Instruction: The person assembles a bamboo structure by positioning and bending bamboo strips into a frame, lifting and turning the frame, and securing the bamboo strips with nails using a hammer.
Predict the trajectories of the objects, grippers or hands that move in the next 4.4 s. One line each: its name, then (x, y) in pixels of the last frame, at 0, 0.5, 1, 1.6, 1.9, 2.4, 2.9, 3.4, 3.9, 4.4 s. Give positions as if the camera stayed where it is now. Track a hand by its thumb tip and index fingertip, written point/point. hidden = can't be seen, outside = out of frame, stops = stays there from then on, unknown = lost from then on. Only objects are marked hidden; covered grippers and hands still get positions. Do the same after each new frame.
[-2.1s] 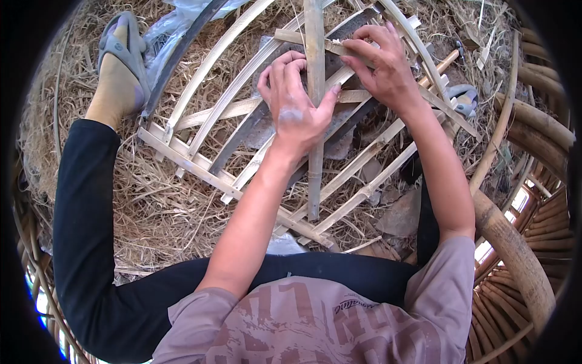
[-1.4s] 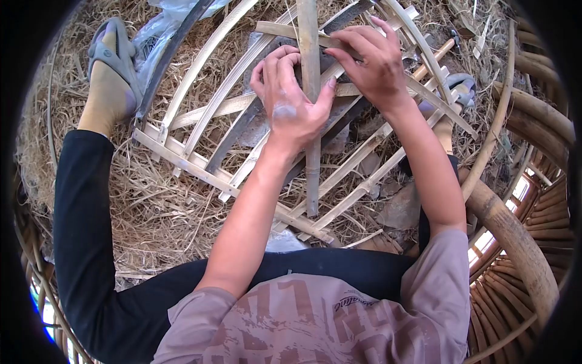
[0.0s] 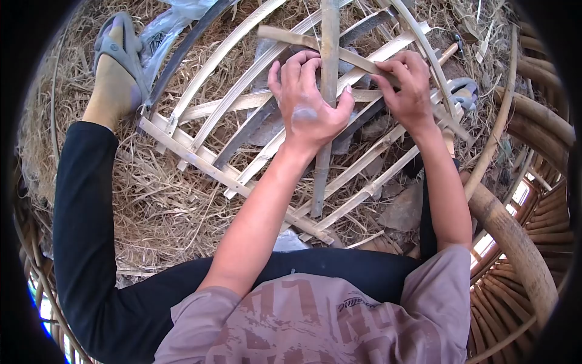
bamboo lattice frame: (277, 118) (275, 112) (315, 105) (303, 108) (303, 108) (308, 108) (310, 109) (301, 109) stops
curved bamboo strip: (373, 67) (375, 73) (378, 80) (384, 87) (382, 83) (385, 89) (391, 94) (381, 88) (376, 87) (383, 90)
left hand: (345, 90)/(320, 61) (339, 80)/(320, 63) (334, 87)/(312, 65) (266, 59)/(235, 47) (224, 52)/(205, 42) (229, 54)/(213, 37) (250, 43)/(257, 31) (228, 41)/(248, 27) (235, 46)/(244, 25) (252, 49)/(260, 37)
right hand: (373, 76)/(381, 66) (369, 75)/(379, 67) (361, 78)/(372, 74) (351, 78)/(369, 70) (351, 73)/(366, 65) (349, 73)/(366, 69) (329, 83)/(365, 72) (299, 101)/(356, 65) (297, 99)/(343, 68) (295, 101)/(360, 68)

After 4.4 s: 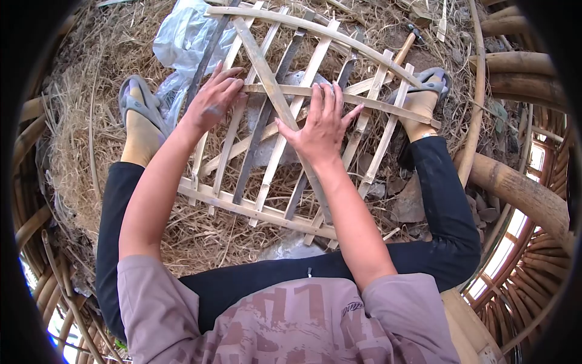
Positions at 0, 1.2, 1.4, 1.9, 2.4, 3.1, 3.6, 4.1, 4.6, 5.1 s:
bamboo lattice frame: (284, 127) (281, 129) (278, 131) (278, 133) (277, 136) (279, 133) (280, 133) (277, 137) (264, 122) (262, 114)
curved bamboo strip: (344, 97) (331, 97) (330, 98) (329, 99) (328, 104) (324, 104) (325, 104) (323, 100) (308, 78) (305, 80)
left hand: (240, 94)/(243, 84) (245, 98)/(237, 90) (243, 100)/(234, 93) (243, 101)/(231, 96) (245, 104)/(232, 95) (242, 109)/(229, 100) (237, 108)/(229, 100) (231, 105)/(218, 94) (214, 100)/(202, 93) (214, 102)/(202, 95)
right hand: (280, 125)/(320, 86) (278, 122)/(311, 88) (277, 122)/(306, 90) (276, 122)/(303, 91) (274, 128)/(304, 92) (285, 132)/(318, 95) (279, 136)/(319, 94) (409, 118)/(427, 117) (379, 99)/(403, 98) (361, 82)/(402, 85)

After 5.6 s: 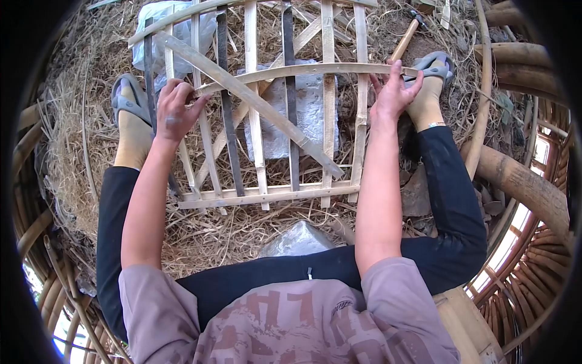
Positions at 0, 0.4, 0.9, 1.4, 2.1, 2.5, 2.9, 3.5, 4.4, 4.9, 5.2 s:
curved bamboo strip: (303, 69) (310, 77) (304, 78) (302, 80) (313, 77) (314, 78) (316, 79) (314, 85) (302, 87) stops
left hand: (207, 95)/(192, 91) (209, 98)/(194, 95) (210, 100)/(196, 95) (209, 101)/(197, 95) (205, 99)/(196, 94) (206, 99)/(196, 94) (209, 100)/(196, 95) (208, 98)/(196, 92) (213, 100)/(193, 98) (212, 102)/(204, 84) (220, 110)/(211, 89)
right hand: (398, 63)/(421, 74) (407, 73)/(422, 83) (392, 70)/(418, 80) (393, 72)/(416, 81) (400, 69)/(412, 76) (402, 73)/(398, 72) (403, 75)/(402, 75) (407, 85)/(399, 84) (400, 85)/(392, 85) (405, 86)/(396, 87) (416, 96)/(404, 93)

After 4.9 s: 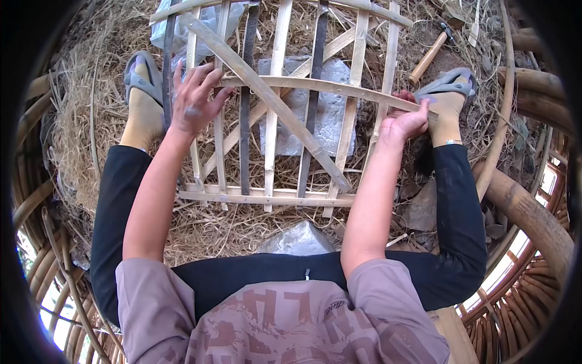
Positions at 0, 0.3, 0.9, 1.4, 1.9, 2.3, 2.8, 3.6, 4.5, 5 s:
curved bamboo strip: (327, 86) (328, 87) (326, 88) (309, 81) (308, 87) (308, 92) (306, 92) (302, 90) stops
left hand: (228, 89)/(223, 70) (236, 99)/(230, 76) (234, 95)/(223, 72) (133, 81)/(128, 62) (168, 99)/(160, 83) (171, 90)/(163, 79) (171, 88)/(162, 78) (172, 90)/(162, 81) (208, 97)/(225, 76) (210, 92)/(228, 80)
right hand: (428, 99)/(419, 98) (438, 110)/(426, 105) (432, 108)/(426, 108) (438, 108)/(433, 103) (436, 114)/(428, 110) (434, 111)/(426, 111) (435, 110)/(427, 111) (439, 94)/(455, 106) (269, 119)/(292, 84) (269, 120)/(290, 86)

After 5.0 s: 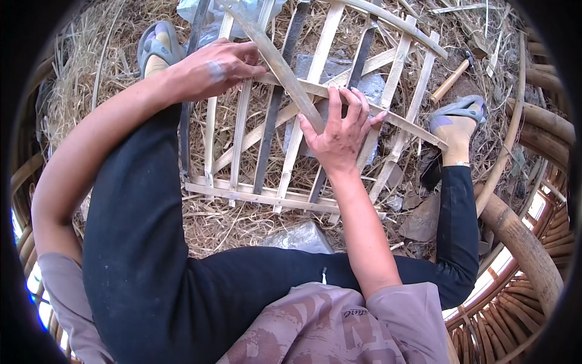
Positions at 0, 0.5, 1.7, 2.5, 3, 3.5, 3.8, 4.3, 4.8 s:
curved bamboo strip: (338, 96) (336, 96) (332, 100) (330, 105) (333, 106) (333, 106) (335, 107) stops
left hand: (242, 79)/(266, 71) (241, 78)/(263, 71) (232, 93)/(253, 82) (233, 107)/(246, 92) (232, 108)/(250, 91) (231, 104)/(248, 93) stops
right hand: (299, 119)/(329, 89) (299, 121)/(326, 90) (300, 121)/(321, 96) (299, 122)/(316, 101) (298, 123)/(317, 102) stops

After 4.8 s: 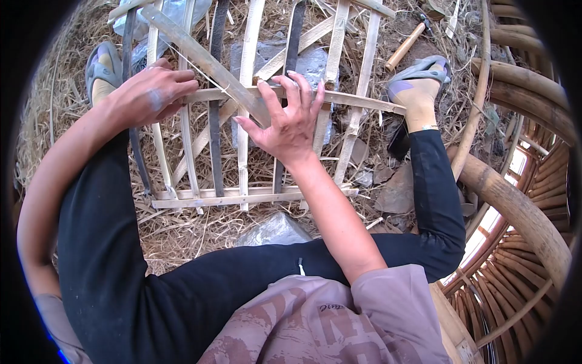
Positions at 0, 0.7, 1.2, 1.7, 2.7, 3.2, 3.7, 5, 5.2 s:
bamboo lattice frame: (246, 100) (245, 103) (246, 104) (246, 101) (216, 95) (224, 88) (220, 84) (213, 87) (207, 89)
curved bamboo strip: (282, 92) (286, 92) (287, 94) (290, 93) (262, 58) (252, 57) (247, 59) (239, 66) (234, 67)
wooden-handled hammer: (406, 45) (406, 45) (406, 45) (406, 45) (421, 42) (443, 80) (432, 95) (416, 111) (405, 113)
left hand: (173, 107)/(186, 93) (175, 107)/(187, 91) (170, 107)/(185, 91) (172, 105)/(182, 92) (135, 116)/(150, 93) (326, 54)/(324, 30) (361, 60)/(359, 52) (343, 57)/(348, 58) (348, 61)/(347, 57)
right hand: (236, 120)/(261, 87) (318, 158)/(362, 138) (314, 174)/(354, 142) (315, 174)/(355, 142) (413, 36)/(409, 38) (439, 83)/(429, 79) (432, 96)/(423, 90) (421, 112)/(413, 101) (412, 115)/(403, 104)

